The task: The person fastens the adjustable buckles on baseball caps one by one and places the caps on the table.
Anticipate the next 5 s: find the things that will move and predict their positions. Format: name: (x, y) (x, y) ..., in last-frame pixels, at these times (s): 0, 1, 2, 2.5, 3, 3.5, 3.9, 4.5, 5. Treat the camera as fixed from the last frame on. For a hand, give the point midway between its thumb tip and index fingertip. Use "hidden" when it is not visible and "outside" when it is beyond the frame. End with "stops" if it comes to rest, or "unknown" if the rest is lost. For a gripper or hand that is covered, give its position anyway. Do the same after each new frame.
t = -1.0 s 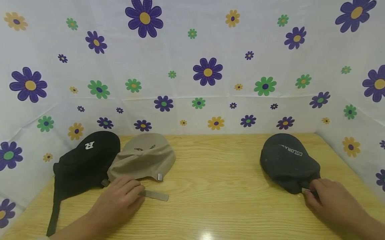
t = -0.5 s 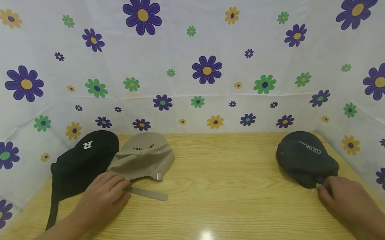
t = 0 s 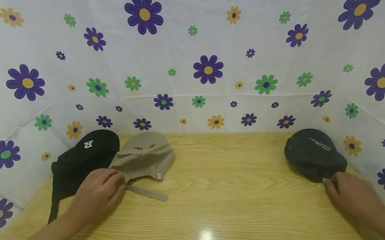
beige Colorado baseball cap: (143, 158) (144, 158) (153, 157) (157, 159) (163, 160) (170, 161) (178, 165) (207, 168) (214, 167)
left hand: (122, 178) (119, 177) (138, 180) (147, 181) (158, 182) (170, 184) (180, 188) (202, 196) (203, 194)
right hand: (316, 181) (310, 179) (294, 180) (282, 179) (267, 180) (258, 180) (253, 181) (247, 182) (234, 184)

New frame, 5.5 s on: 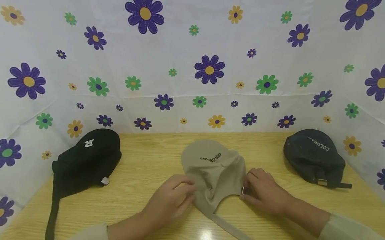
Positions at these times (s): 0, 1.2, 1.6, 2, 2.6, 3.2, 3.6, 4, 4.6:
beige Colorado baseball cap: (215, 170) (213, 171) (211, 170) (210, 169) (207, 168) (207, 168) (206, 171) stops
left hand: (190, 190) outside (215, 217) (208, 214) (202, 202) stops
right hand: (234, 188) (230, 185) (225, 186) (225, 187) (222, 192) (221, 194) (217, 199) (216, 199) (213, 200)

